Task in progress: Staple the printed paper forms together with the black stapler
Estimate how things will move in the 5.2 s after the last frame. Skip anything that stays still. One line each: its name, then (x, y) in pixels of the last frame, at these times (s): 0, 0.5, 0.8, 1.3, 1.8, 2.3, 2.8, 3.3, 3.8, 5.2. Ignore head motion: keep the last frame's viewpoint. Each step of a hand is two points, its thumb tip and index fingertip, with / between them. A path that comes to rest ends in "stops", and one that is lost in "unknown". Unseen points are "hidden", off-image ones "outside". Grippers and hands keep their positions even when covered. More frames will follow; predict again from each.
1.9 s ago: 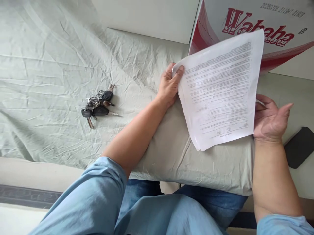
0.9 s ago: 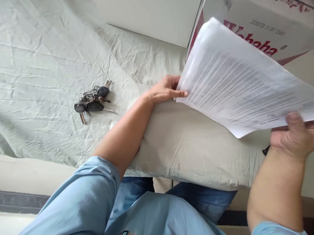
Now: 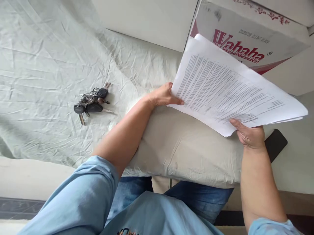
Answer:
stack of printed paper forms: (229, 90) (229, 90) (228, 89) (225, 96) (213, 140) (207, 136) (204, 137) (204, 136) (203, 137) (214, 128)
right hand: (230, 121)/(248, 102) (226, 120)/(242, 104) (222, 120)/(234, 107) (229, 144)/(227, 138) (235, 120)/(234, 115) (225, 110)/(226, 112) (224, 109)/(229, 108) (226, 109)/(232, 104) (226, 109)/(231, 106) (243, 113)/(246, 112)

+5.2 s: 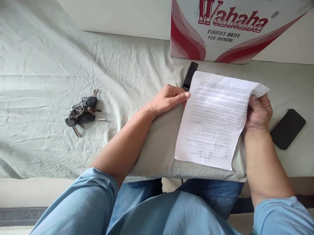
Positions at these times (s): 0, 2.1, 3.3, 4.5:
stack of printed paper forms: (215, 119) (209, 104) (224, 54) (224, 67)
left hand: (194, 93)/(184, 105) (192, 91)/(187, 88) (156, 53)/(163, 54) (175, 76)/(173, 69)
right hand: (247, 96)/(250, 95) (236, 95)/(240, 95) (270, 101)/(274, 87) (268, 117)/(290, 94)

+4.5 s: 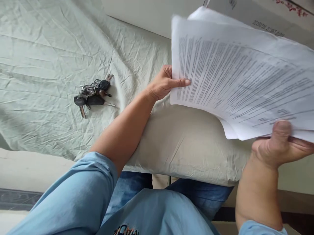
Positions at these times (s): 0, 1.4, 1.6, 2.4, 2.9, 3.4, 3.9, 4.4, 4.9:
stack of printed paper forms: (238, 82) (233, 96) (237, 85) (220, 121) (206, 142) (204, 131) (203, 132) (203, 134) (207, 136)
right hand: (267, 130)/(286, 115) (232, 121)/(246, 114) (225, 123)/(237, 114) (257, 153)/(262, 146) (228, 115)/(227, 117) (221, 109)/(225, 114) (227, 108)/(229, 114) (229, 109)/(230, 114) (230, 112)/(232, 115)

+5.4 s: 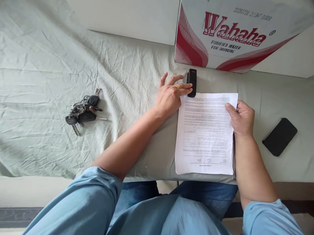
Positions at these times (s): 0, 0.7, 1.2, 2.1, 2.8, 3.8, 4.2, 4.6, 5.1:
stack of printed paper forms: (206, 133) (209, 136) (208, 132) (206, 134) (212, 71) (224, 88) (228, 71) (220, 67) (203, 137)
left hand: (183, 90)/(192, 89) (194, 101)/(177, 104) (189, 94)/(179, 98) (193, 94)/(179, 100) (163, 59)/(161, 74) (182, 100)/(180, 85) (181, 97)/(180, 87) (175, 78)/(168, 83) (184, 118)/(175, 115)
right hand: (225, 102)/(227, 106) (228, 107)/(229, 102) (229, 105)/(234, 102) (227, 105)/(232, 105) (277, 96)/(246, 93) (231, 112)/(260, 84) (227, 113)/(247, 93) (221, 117)/(227, 106) (247, 118)/(229, 103)

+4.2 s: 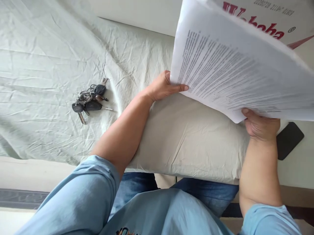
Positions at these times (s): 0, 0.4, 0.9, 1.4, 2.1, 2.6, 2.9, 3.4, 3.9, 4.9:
stack of printed paper forms: (238, 69) (230, 64) (207, 134) (207, 135) hidden hidden hidden (209, 135) (211, 140) (217, 119)
left hand: (188, 93)/(186, 83) (183, 73)/(175, 78) (189, 114)/(180, 111) (190, 96)/(185, 93) (190, 89)/(199, 82) (191, 87)/(200, 85) (192, 89)/(199, 87) (191, 89)/(198, 88) (196, 76)/(185, 96) (196, 84)/(179, 90)
right hand: (234, 112)/(255, 93) (227, 116)/(233, 106) (254, 118)/(235, 102) (227, 104)/(229, 108) unknown

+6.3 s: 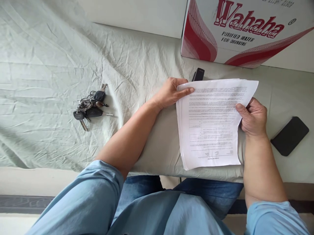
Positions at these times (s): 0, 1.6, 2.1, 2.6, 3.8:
stack of printed paper forms: (212, 123) (237, 69) (235, 59) (222, 58) (207, 58)
left hand: (201, 90)/(182, 95) (184, 97)/(181, 87) (182, 81)/(178, 80) (179, 76)/(175, 75) (179, 68)/(171, 79)
right hand: (234, 105)/(236, 102) (239, 112)/(266, 82) (227, 112)/(236, 97) (232, 109)/(235, 112) (239, 104)/(235, 111)

